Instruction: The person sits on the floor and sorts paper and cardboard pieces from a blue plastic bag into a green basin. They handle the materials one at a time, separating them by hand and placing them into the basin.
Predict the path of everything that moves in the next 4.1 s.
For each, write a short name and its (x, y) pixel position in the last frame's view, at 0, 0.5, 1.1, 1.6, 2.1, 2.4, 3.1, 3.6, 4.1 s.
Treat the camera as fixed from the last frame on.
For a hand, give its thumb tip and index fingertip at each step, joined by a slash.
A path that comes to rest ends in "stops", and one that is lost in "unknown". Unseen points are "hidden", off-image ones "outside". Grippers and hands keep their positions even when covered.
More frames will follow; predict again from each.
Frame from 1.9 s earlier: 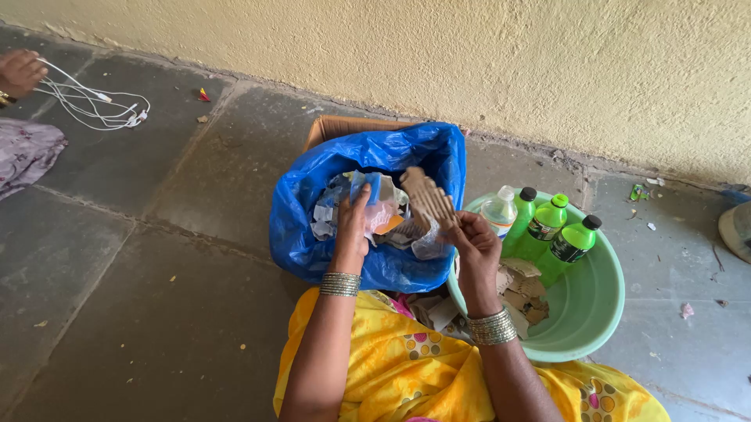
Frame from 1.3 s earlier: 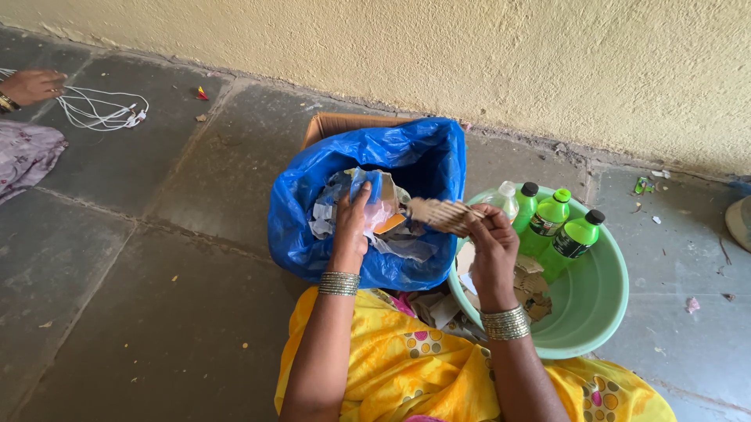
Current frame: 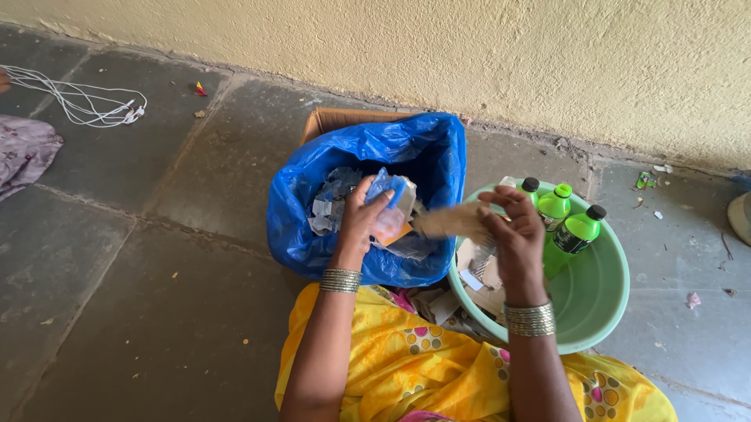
large corrugated cardboard piece: (453, 220) (415, 192) (395, 185) (390, 184) (394, 180) (379, 176) (397, 182) (453, 220) (515, 260)
bunch of paper and plastic scraps: (391, 207) (398, 236) (385, 232) (383, 228) (387, 227) (378, 222) (390, 225) (392, 216) (399, 220)
small corrugated cardboard scrap: hidden (430, 217) (398, 214) (440, 192) (480, 172) (503, 160) hidden hidden hidden
orange and white card piece: (397, 232) (400, 246) (390, 243) (390, 237) (392, 234) (386, 227) (396, 207) (403, 192) (414, 198)
left hand: (393, 190)/(391, 177) (406, 212)/(411, 203) (376, 180)/(388, 180) (376, 185)/(379, 181) (379, 186)/(380, 195) (362, 180)/(365, 173) (384, 188)/(388, 187) (395, 198)/(394, 185) (404, 215)/(406, 183)
right hand: (485, 211)/(495, 191) (440, 196)/(448, 185) (406, 217)/(427, 177) (424, 197)/(420, 189) (437, 180)/(429, 172) (512, 138)/(512, 141) (423, 200)/(422, 182) (529, 203)/(530, 193) (418, 214)/(427, 189)

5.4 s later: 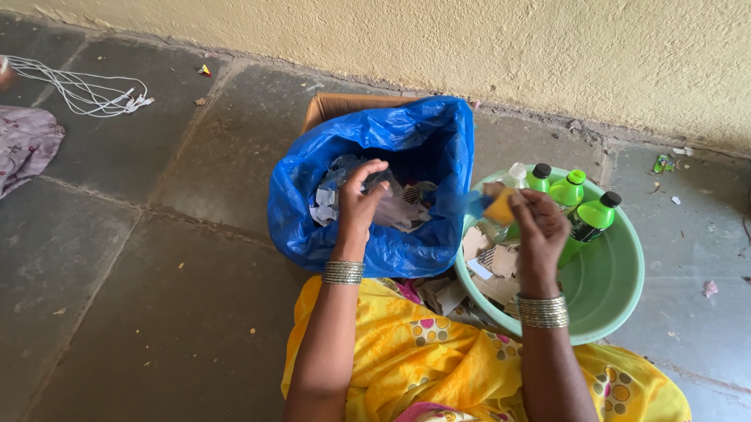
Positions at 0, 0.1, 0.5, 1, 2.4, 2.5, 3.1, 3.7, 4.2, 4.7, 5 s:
orange and white card piece: (501, 206) (521, 210) (514, 217) (512, 229) hidden hidden hidden hidden hidden hidden hidden
pale pink paper scrap: hidden hidden hidden hidden hidden hidden hidden hidden (408, 163) (441, 194) (477, 195)
left hand: (386, 185)/(386, 165) (383, 181)/(381, 161) (383, 174)/(381, 162) (384, 175)/(383, 163) (386, 177)/(385, 166) (387, 177)/(386, 166) (415, 220)/(431, 184) (380, 151)/(378, 154) (402, 153)/(414, 147) (432, 194)/(440, 189) (412, 168)/(422, 161)
right hand: (515, 201)/(520, 191) (536, 201)/(536, 197) (532, 206)/(530, 206) (523, 208)/(523, 197) (449, 241)/(449, 232) (424, 251)/(426, 237) (412, 260)/(417, 243) (415, 262)/(420, 243) (410, 262)/(414, 241) (435, 230)/(444, 200) (494, 213)/(493, 195)

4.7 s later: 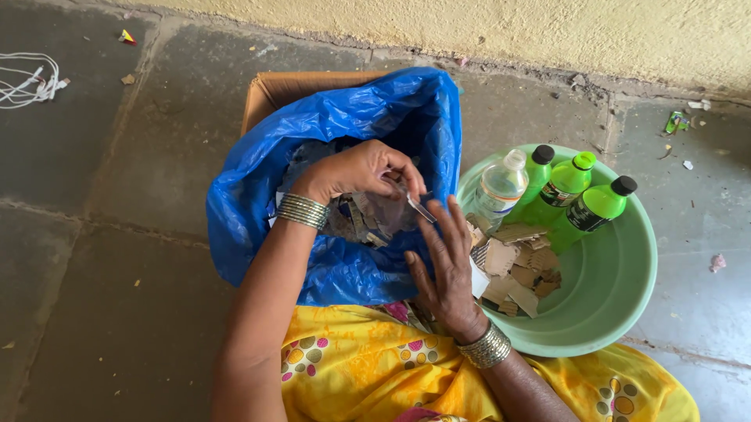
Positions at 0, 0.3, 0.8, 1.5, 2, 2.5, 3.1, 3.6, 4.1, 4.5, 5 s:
pale pink paper scrap: (418, 206) (461, 210) hidden hidden hidden hidden hidden hidden hidden hidden hidden
torn brown cardboard piece: hidden hidden hidden hidden hidden hidden hidden hidden hidden (396, 156) (403, 189)
left hand: (407, 205)/(416, 198) (388, 158)/(398, 149) (389, 137)/(380, 133) (381, 188)/(380, 172) (371, 151)/(373, 125) (361, 178)/(368, 172) (361, 180)/(362, 174) (369, 166)/(368, 159) (391, 189)/(400, 160) (375, 138)/(383, 144) (386, 215)/(392, 199)
right hand: (411, 252)/(420, 217) (482, 233)/(481, 209) (487, 236)/(487, 244) (428, 256)/(432, 255) (428, 255)/(434, 257) (425, 257)/(431, 257) (424, 256)/(428, 256) (422, 262)/(428, 262) (421, 259)/(425, 259) (422, 258)/(426, 258) (424, 263)/(429, 253)

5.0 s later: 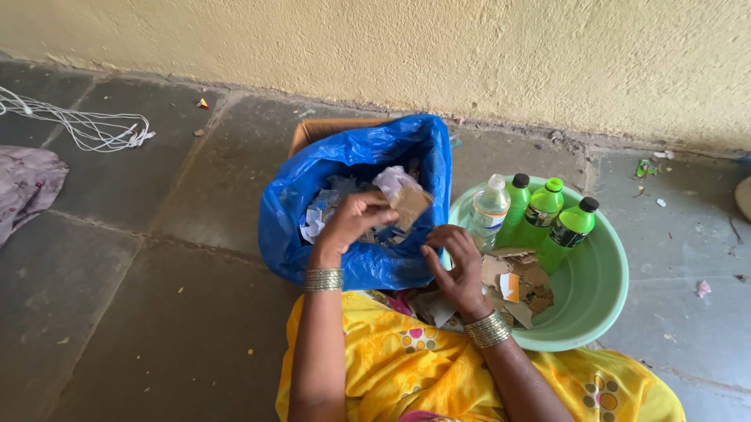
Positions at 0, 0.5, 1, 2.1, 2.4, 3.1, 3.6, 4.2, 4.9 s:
torn brown cardboard piece: (408, 205) (423, 221) (441, 218) (492, 265) (492, 265) (492, 265) hidden hidden hidden
white paper piece: hidden hidden hidden hidden hidden (356, 218) (380, 217) (372, 190) (363, 174)
card piece with green printed side: hidden hidden hidden hidden hidden (386, 210) (410, 207) (416, 195) (416, 199)
ribbed brown cardboard piece: hidden hidden hidden hidden hidden (361, 234) (382, 235) (377, 212) (372, 184)
left hand: (394, 217)/(399, 205) (404, 231)/(408, 211) (393, 206)/(401, 208) (422, 207)/(416, 195) (405, 221)/(410, 210) (369, 199)/(371, 176) (391, 199)/(390, 179) (358, 191)/(358, 182) (349, 175)/(349, 166)
right hand: (425, 251)/(429, 242) (417, 234)/(417, 218) (455, 222)/(463, 200) (408, 262)/(408, 259) (407, 263)/(408, 260) (400, 261)/(398, 255) (390, 218)/(397, 187) (412, 189)/(412, 180) (420, 199)/(416, 187)

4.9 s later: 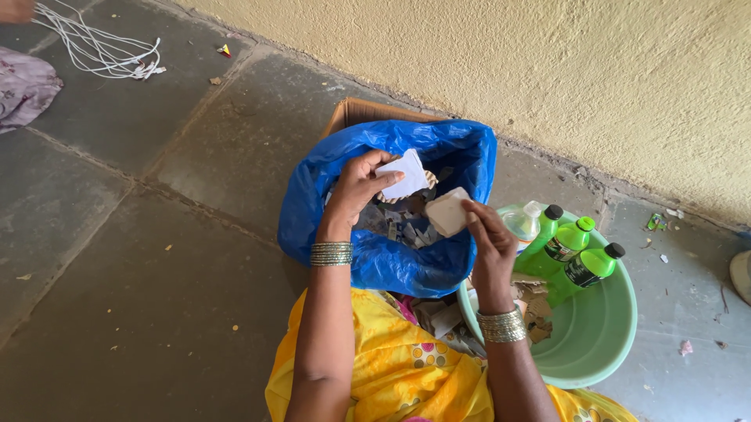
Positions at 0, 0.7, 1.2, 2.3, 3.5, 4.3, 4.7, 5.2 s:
white paper piece: (401, 175) (434, 195) (412, 176) (420, 207) (420, 207) (420, 207) (420, 207) hidden
card piece with green printed side: (449, 212) (475, 256) (494, 289) stops
ribbed brown cardboard piece: (411, 188) (459, 221) (527, 258) (509, 276) stops
bunch of printed card and clear plastic: hidden hidden hidden hidden hidden hidden (381, 215) (407, 196)
left hand: (402, 175)/(402, 166) (421, 191)/(431, 185) (407, 175)/(399, 153) (370, 227)/(380, 209) (365, 214)/(370, 208) (360, 212)/(370, 207) (370, 213)/(369, 207) (405, 206)/(407, 195)
right hand: (471, 217)/(468, 203) (488, 239)/(496, 226) (552, 252)/(547, 242) (412, 284)/(422, 274) (414, 284)/(424, 272) (417, 281)/(426, 270) (415, 285)/(424, 273) (409, 286)/(420, 273)

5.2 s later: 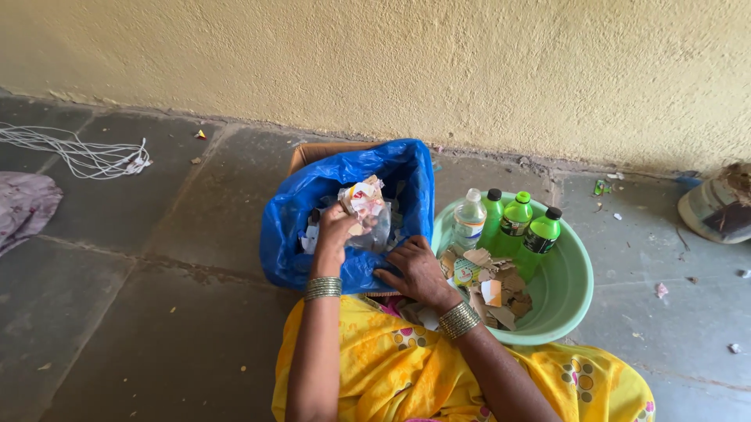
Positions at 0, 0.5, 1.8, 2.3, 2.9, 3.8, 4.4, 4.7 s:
bunch of printed card and clear plastic: (365, 204) (376, 227) (369, 223) (368, 222) hidden hidden hidden hidden
left hand: (364, 212)/(365, 203) (373, 228)/(375, 214) (373, 222)/(374, 212) (365, 208)/(367, 202) (343, 197)/(355, 196) (387, 251)/(389, 242) (341, 213)/(353, 203) (332, 194)/(330, 171)
right hand: (379, 274)/(387, 262) (394, 211)/(395, 195) (482, 211)/(478, 208) (372, 244)/(374, 223) (453, 219)/(438, 212) (410, 259)/(405, 256) stops

